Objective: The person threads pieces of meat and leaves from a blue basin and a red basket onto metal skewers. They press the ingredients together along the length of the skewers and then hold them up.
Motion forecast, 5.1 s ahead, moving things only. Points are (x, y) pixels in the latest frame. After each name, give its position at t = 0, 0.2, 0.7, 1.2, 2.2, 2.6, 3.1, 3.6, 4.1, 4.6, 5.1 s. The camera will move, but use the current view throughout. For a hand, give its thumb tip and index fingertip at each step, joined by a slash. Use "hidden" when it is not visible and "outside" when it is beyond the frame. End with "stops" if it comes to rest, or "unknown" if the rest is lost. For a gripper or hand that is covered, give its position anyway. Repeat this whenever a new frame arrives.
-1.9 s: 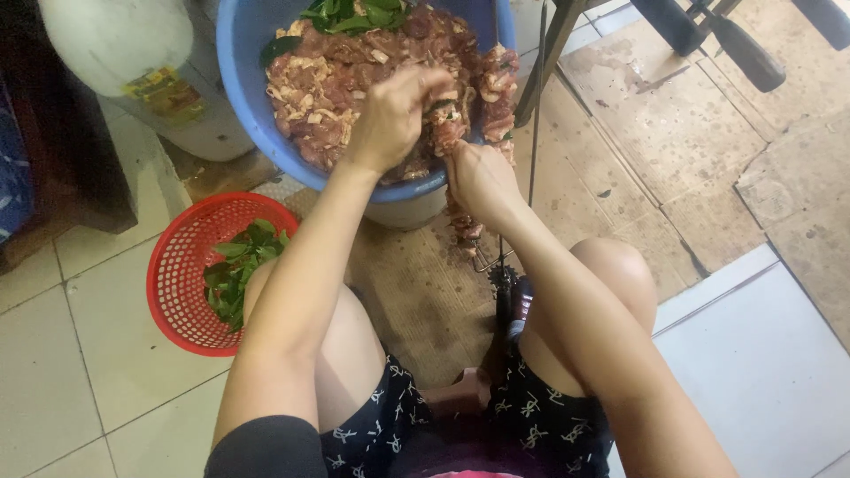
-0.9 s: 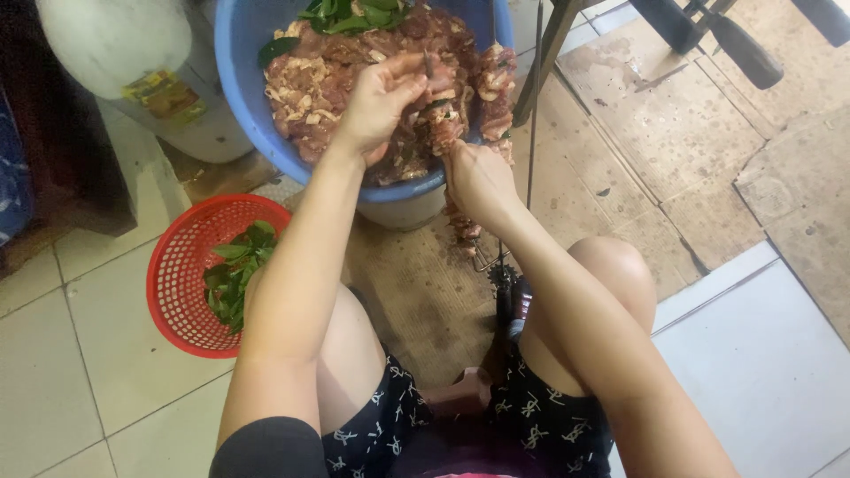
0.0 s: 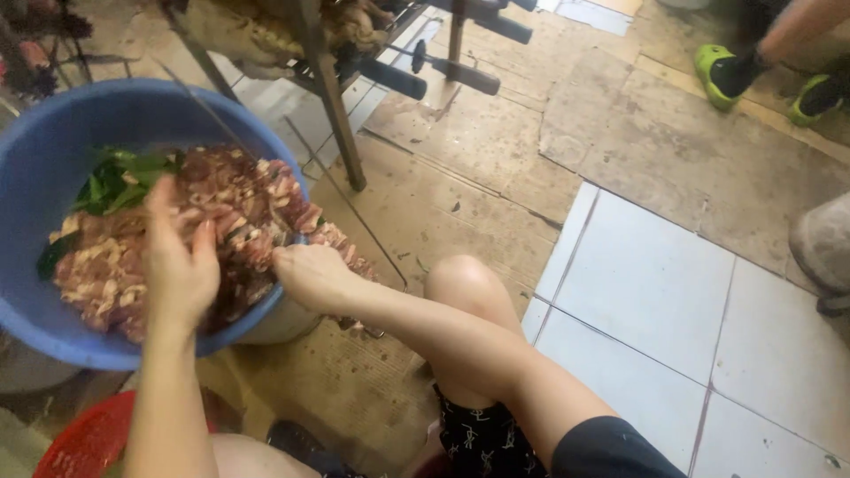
three-pronged metal skewer with meat: (313, 242) (317, 228) (302, 242) (302, 242) (305, 238) (305, 238) (306, 239) (304, 243) (304, 238) (276, 240) (265, 240)
piece of raw meat: hidden hidden hidden (147, 233) (195, 199) (208, 202) (216, 214) hidden hidden hidden hidden
left hand: (202, 227)/(183, 197) (222, 228)/(229, 235) (206, 213)/(200, 202) (172, 224)/(163, 224) (179, 198)/(195, 183) (189, 208)/(211, 185) (202, 221)/(206, 196) (215, 234)/(220, 212) (197, 218)/(225, 208) (125, 218)/(171, 208) (106, 223)/(138, 199)
right hand: (293, 275)/(292, 269) (299, 259)/(294, 255) (276, 265)/(294, 265) (278, 267)/(296, 266) (287, 263)/(300, 263) (288, 264)/(300, 264) (282, 271)/(297, 271) (309, 273)/(320, 262) (351, 324)/(368, 290) (321, 327)/(345, 284) (311, 325)/(335, 285)

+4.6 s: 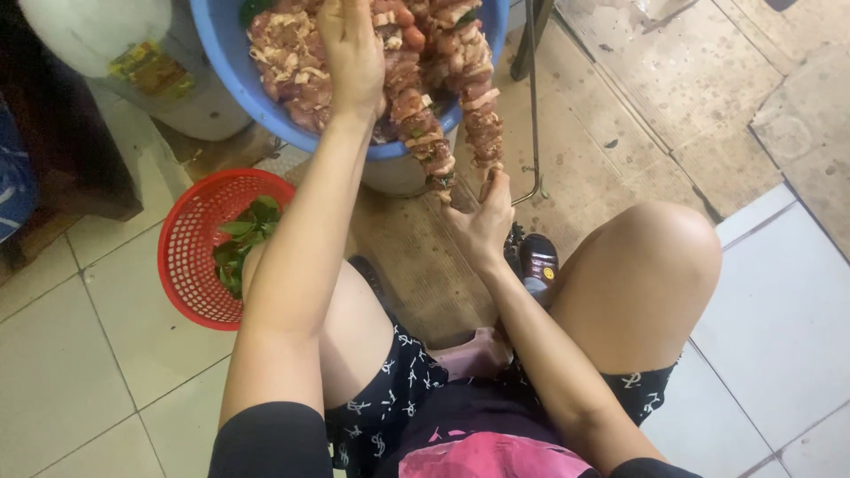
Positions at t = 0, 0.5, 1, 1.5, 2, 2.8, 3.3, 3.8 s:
three-pronged metal skewer with meat: (462, 88) (452, 82) (467, 76) (581, 75) (526, 80) (459, 80) (474, 79) (461, 81)
strip of raw meat: hidden hidden hidden (444, 70) (387, 46) (360, 25) (340, 10) outside
left hand: outside outside outside (444, 87)/(438, 78) (389, 35)/(388, 20) outside (357, 6)/outside outside
right hand: (448, 199)/(491, 170) (441, 192)/(482, 166) (459, 187)/(505, 155) (519, 174)/(570, 157) (495, 194)/(539, 177) (467, 211)/(508, 175) (472, 206)/(509, 181) (466, 213)/(503, 182)

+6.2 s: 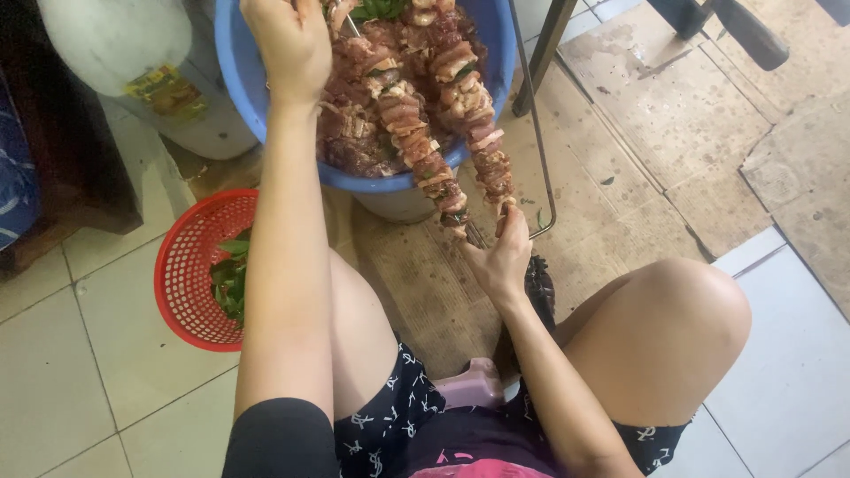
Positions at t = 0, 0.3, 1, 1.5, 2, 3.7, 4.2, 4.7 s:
three-pronged metal skewer with meat: (465, 112) (466, 107) (466, 102) (478, 106) (472, 109) (471, 143) (454, 118) (468, 123)
left hand: outside outside outside (362, 44)/(361, 21) (368, 132)/(404, 101) unknown
right hand: (461, 233)/(501, 210) (464, 233)/(503, 208) (460, 229)/(504, 202) (465, 219)/(512, 190) (456, 220)/(506, 190) (525, 250)/(495, 244) (459, 222)/(510, 188) (460, 220)/(515, 187)

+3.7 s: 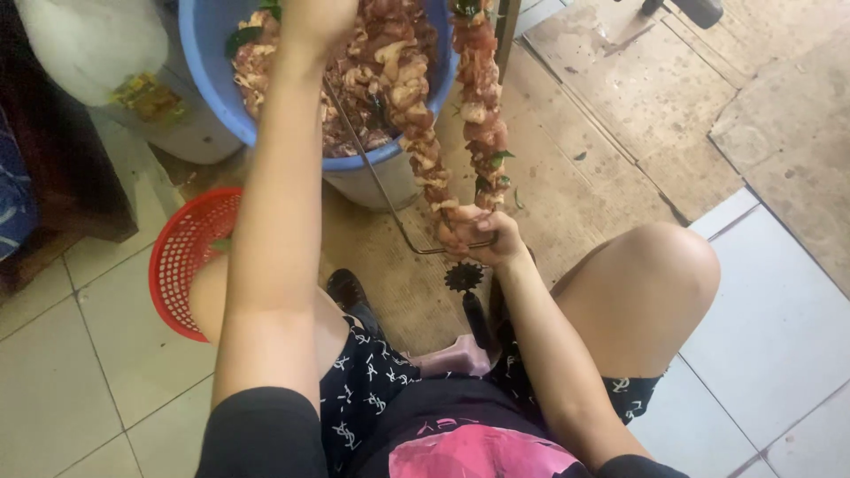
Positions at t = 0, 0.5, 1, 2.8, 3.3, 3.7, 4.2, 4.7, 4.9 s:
three-pronged metal skewer with meat: (425, 119) (409, 97) (426, 103) (435, 92) (437, 90) (437, 94) (431, 84) (436, 112) (460, 114)
right hand: (486, 222)/(457, 219) (424, 201)/(471, 163) (427, 200)/(477, 163) (436, 193)/(477, 156) (431, 189)/(478, 157) (427, 192)/(476, 161) (421, 181)/(465, 150) (495, 195)/(478, 194) (497, 189)/(488, 182)

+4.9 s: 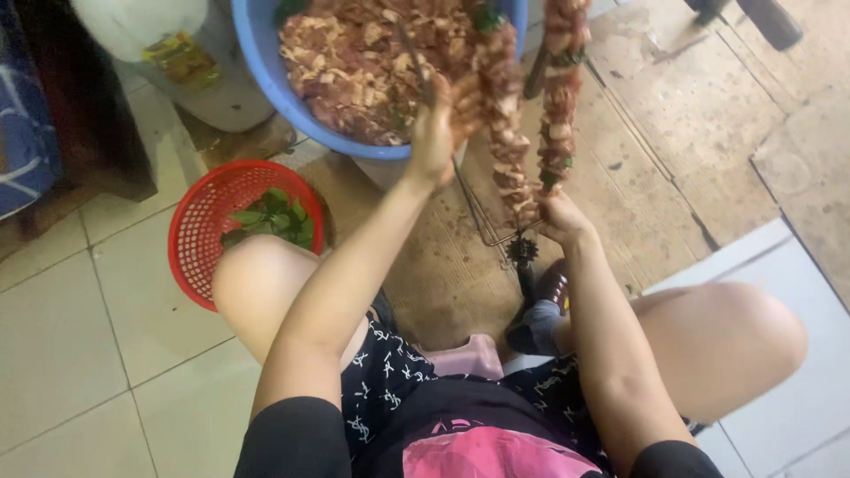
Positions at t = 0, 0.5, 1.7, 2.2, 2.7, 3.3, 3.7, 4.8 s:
three-pronged metal skewer with meat: (507, 114) (489, 122) (505, 120) (508, 113) stops
fatty piece of raw meat: hidden hidden hidden hidden (411, 45) (416, 45) (433, 52) (442, 87)
left hand: (432, 84)/(473, 78) (466, 111)/(468, 95) (385, 76)/(384, 66) (483, 98)/(473, 79) (408, 30)/(408, 28) (407, 47)/(425, 21) (431, 47)/(436, 19) (399, 60)/(403, 34)
right hand: (530, 194)/(522, 186) (550, 179)/(553, 162) (458, 141)/(460, 157) (458, 139)/(460, 154) stops

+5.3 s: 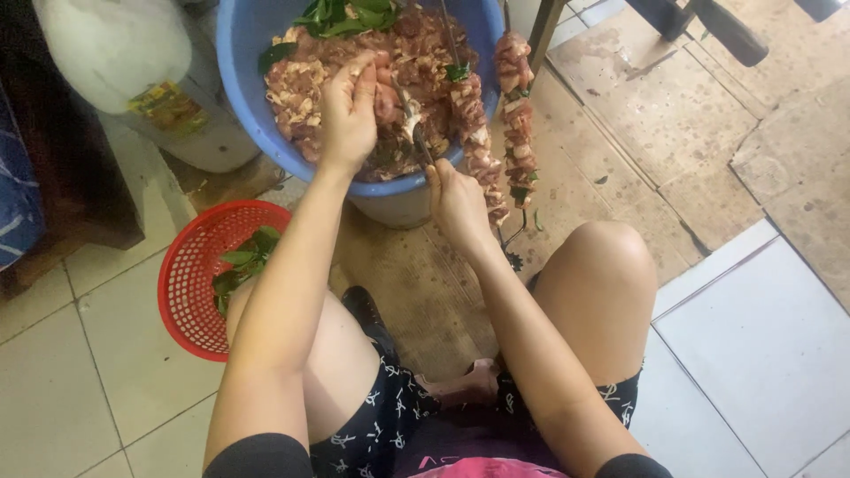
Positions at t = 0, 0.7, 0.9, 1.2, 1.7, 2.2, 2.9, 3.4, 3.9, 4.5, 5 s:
fatty piece of raw meat: (412, 119) (424, 138) (425, 142) (423, 140) (422, 136) (421, 135) (420, 134) (423, 135) (416, 133) (420, 126) (436, 150)
piece of raw meat: (385, 90) (419, 118) (408, 104) (384, 111) (386, 90) (405, 86) (411, 117) (414, 116) (407, 116) (411, 108) (429, 139)
green leaf: hidden hidden hidden hidden hidden hidden hidden (397, 67) (373, 82) (404, 78) (425, 127)
left hand: (375, 65)/(389, 56) (413, 112)/(425, 107) (401, 105)/(403, 73) (379, 114)/(380, 100) (376, 86)/(384, 66) (399, 84)/(403, 58) (375, 155)/(368, 154) (390, 69)/(391, 58) (369, 77)/(383, 64) (386, 74)/(406, 51) (354, 65)/(357, 39)
right hand: (430, 166)/(438, 178) (433, 166)/(440, 178) (434, 166)/(441, 177) (432, 168)/(440, 178) (433, 166)/(442, 177) (433, 164)/(442, 176) (431, 166)/(442, 178) (432, 165)/(443, 178) (430, 169)/(443, 173) (439, 169)/(445, 173) (445, 186)/(451, 197)

